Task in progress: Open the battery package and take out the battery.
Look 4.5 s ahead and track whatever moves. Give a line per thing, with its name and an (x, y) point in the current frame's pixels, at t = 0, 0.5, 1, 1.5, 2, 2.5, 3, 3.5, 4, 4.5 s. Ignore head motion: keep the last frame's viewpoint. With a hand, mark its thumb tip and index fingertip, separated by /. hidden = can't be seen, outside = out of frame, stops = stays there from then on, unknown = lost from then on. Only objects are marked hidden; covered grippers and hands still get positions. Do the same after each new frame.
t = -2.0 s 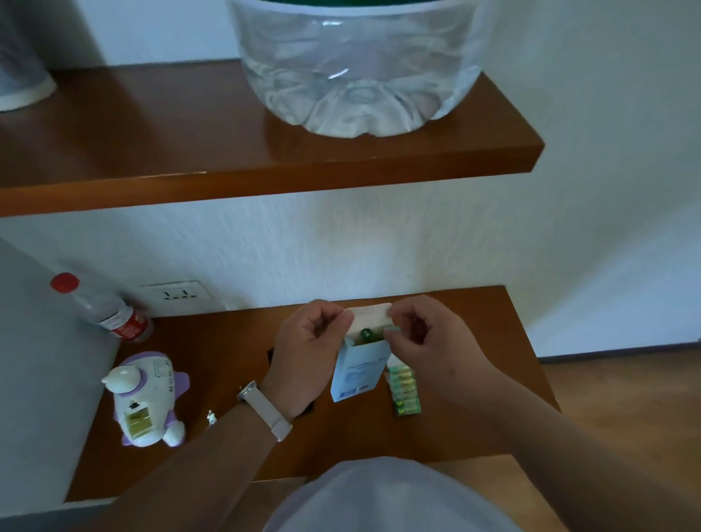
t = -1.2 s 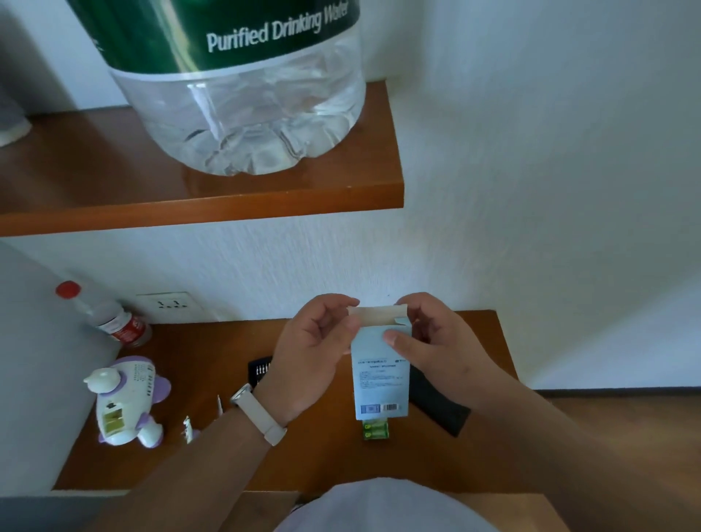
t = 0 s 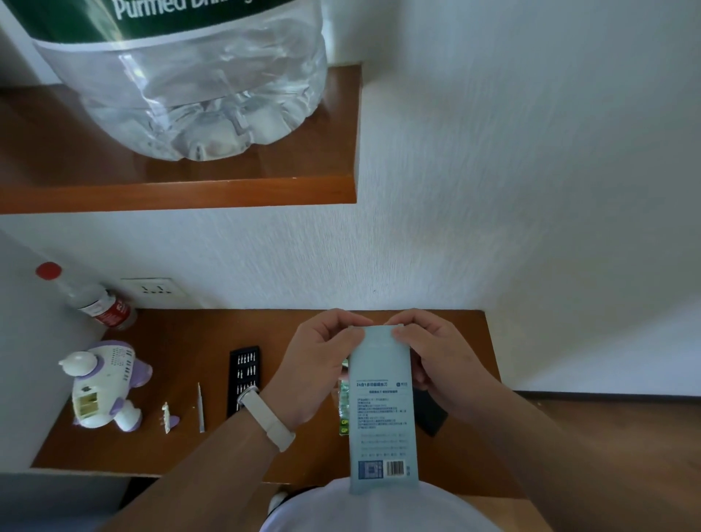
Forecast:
light blue cardboard box: (382, 406) (367, 410) (335, 400) (291, 389) (293, 400) (303, 401) stops
green battery package: (344, 401) (344, 401) (344, 401) (344, 401) (344, 401) (344, 401) (344, 401) (344, 401) (358, 373) (360, 376)
left hand: (359, 330)/(373, 332) (338, 343)/(354, 343) (327, 380)/(348, 354) (297, 382)/(287, 373) (276, 403)/(278, 388) (287, 405)/(295, 389) (290, 408)/(292, 385) (342, 406)/(333, 395) (370, 399)/(347, 371) (362, 400)/(342, 373)
right hand: (393, 329)/(382, 341) (377, 351)/(365, 344) (355, 334)/(347, 329) (303, 349)/(294, 332) (300, 389)/(303, 386) (315, 391)/(315, 401) (311, 395)/(317, 395) (385, 395)/(386, 389) (376, 387)/(373, 372) (363, 395)/(359, 390)

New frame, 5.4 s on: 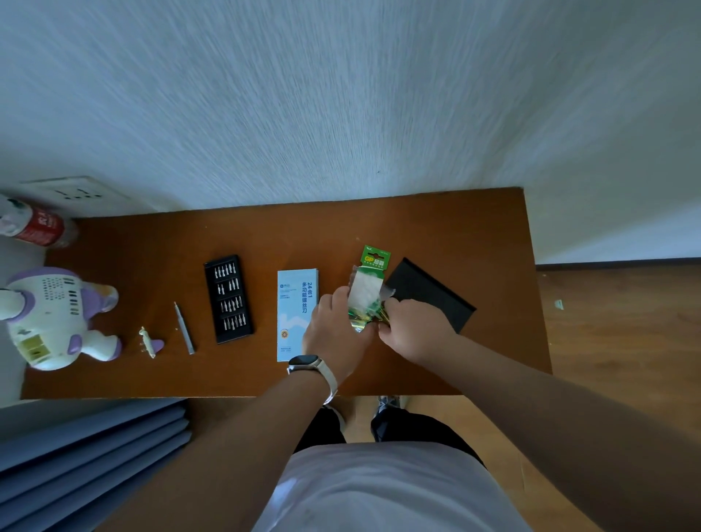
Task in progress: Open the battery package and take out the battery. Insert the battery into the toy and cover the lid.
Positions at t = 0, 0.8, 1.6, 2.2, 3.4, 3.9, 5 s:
green and gold battery: hidden (378, 309) (129, 333) outside outside (19, 343) (33, 343)
green and gold battery: (379, 316) (394, 314) (147, 318) (2, 374) (20, 341) (34, 336) (37, 341)
left hand: (373, 316)/(347, 287) (367, 312)/(363, 299) (122, 334)/(141, 330) outside outside (19, 350)/(11, 338) (31, 350)/(35, 337)
right hand: (378, 319)/(389, 312) (382, 318)/(388, 343) (127, 332)/(135, 328) outside/(4, 404) (3, 356)/(7, 339) (15, 350)/(18, 334) (25, 349)/(23, 332)

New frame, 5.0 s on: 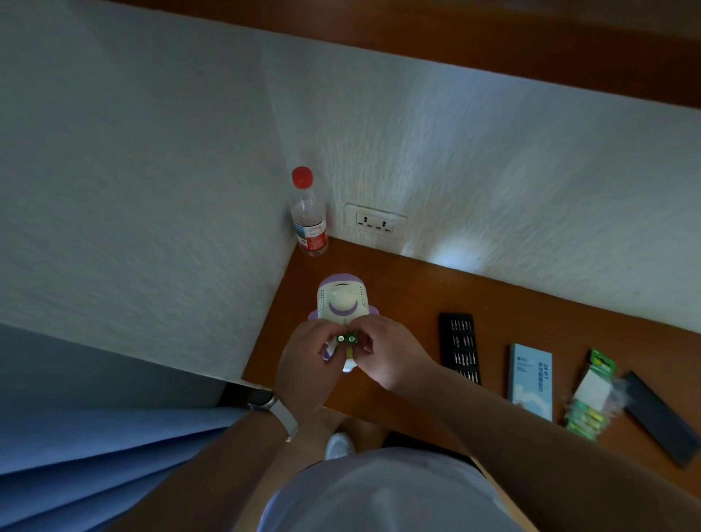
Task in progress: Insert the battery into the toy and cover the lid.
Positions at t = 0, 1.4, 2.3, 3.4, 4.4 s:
left hand: (346, 345)/(341, 334) (471, 425)/(471, 392) (626, 462)/(602, 440) (595, 446)/(580, 419) (592, 442)/(576, 412)
right hand: (350, 344)/(344, 328) (522, 454)/(523, 431) (674, 460)/(660, 448) (598, 417)/(594, 408) (597, 417)/(594, 414)

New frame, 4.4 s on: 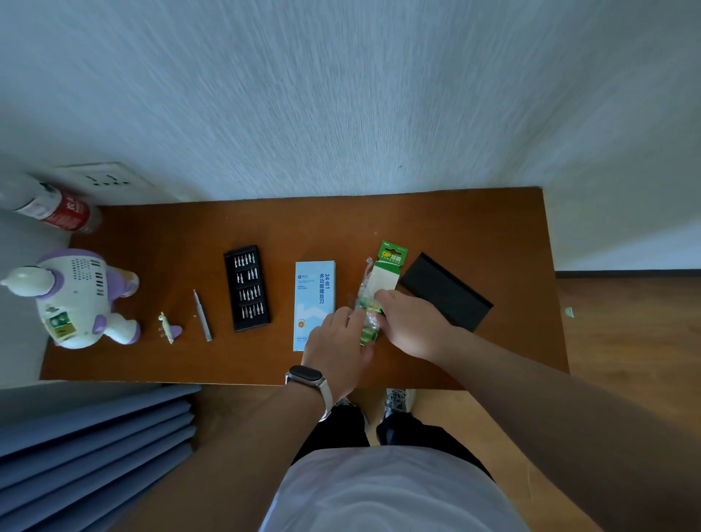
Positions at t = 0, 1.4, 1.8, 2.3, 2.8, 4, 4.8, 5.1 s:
green and gold battery: hidden (398, 318) (389, 303) (277, 311) (89, 332) outside (5, 345) (10, 339)
green and gold battery: hidden (405, 316) (402, 302) (301, 302) (100, 325) (42, 337) (43, 331) (67, 328)
left hand: (371, 337)/(362, 311) (374, 334)/(361, 308) (395, 305)/(392, 288) (287, 307)/(298, 297) (97, 336)/(84, 312) outside (18, 347)/(3, 337) (14, 344)/(11, 332)
right hand: (375, 311)/(379, 308) (399, 324)/(416, 338) (390, 316)/(394, 323) (293, 319)/(293, 312) (80, 337)/(88, 334) (22, 349)/(25, 334) (21, 342)/(38, 337) (40, 339)/(49, 327)

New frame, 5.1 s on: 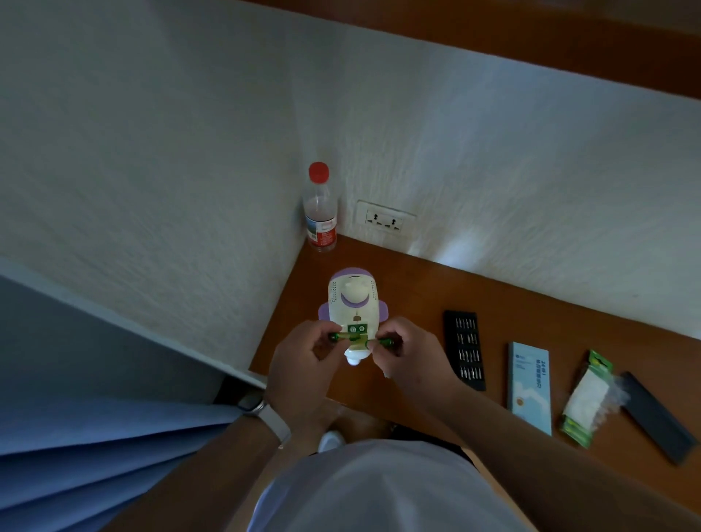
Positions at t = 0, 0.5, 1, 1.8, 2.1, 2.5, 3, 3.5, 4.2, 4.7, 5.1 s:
green and gold battery: (341, 336) (348, 341) stops
green and gold battery: (383, 342) (370, 339) (363, 340) stops
white and purple battery lid: (388, 362) (388, 362) (388, 362) (388, 362) (388, 362) (388, 362) (386, 362) (397, 376) (418, 364) (381, 349) (352, 336)
left hand: (346, 342)/(337, 329) (354, 347)/(348, 338) (357, 350)/(352, 336) (363, 385)/(362, 370) (375, 422)/(378, 397) (390, 421)/(390, 378) (397, 361)/(380, 360) (400, 379)/(399, 373) (422, 374)/(415, 364) (382, 357)/(369, 341) (349, 335)/(344, 322)
right hand: (369, 345)/(373, 337) (369, 347)/(363, 333) (357, 347)/(355, 334) (383, 376)/(381, 360) (401, 417)/(402, 392) (428, 411)/(427, 390) (429, 394)/(426, 383) (436, 390)/(432, 376) (428, 371)/(417, 351) (387, 360)/(381, 344) (352, 349)/(352, 337)

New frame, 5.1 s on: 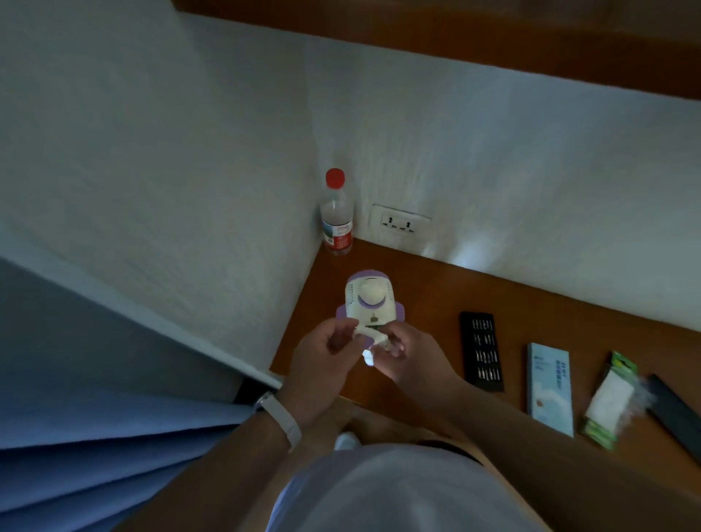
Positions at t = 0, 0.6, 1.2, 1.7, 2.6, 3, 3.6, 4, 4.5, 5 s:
white and purple battery lid: (370, 337) (369, 357) (371, 347) (374, 339) (372, 336) (372, 337) (372, 340) (376, 335) (378, 329) (377, 329)
left hand: (367, 336)/(362, 323) (365, 356)/(365, 347) (359, 337)/(365, 327) (370, 332)/(364, 327) (370, 338)/(364, 322) (373, 338)/(363, 329) (367, 345)/(364, 334) (368, 343)/(365, 327) (368, 341)/(364, 338) (367, 346)/(367, 350)
right hand: (370, 349)/(370, 338) (375, 363)/(374, 358) (374, 357)/(386, 371) (378, 349)/(375, 355) (381, 346)/(376, 348) (380, 347)/(381, 356) (381, 347)/(385, 354) (384, 342)/(383, 352) (388, 323)/(389, 325) (385, 323)/(384, 315)

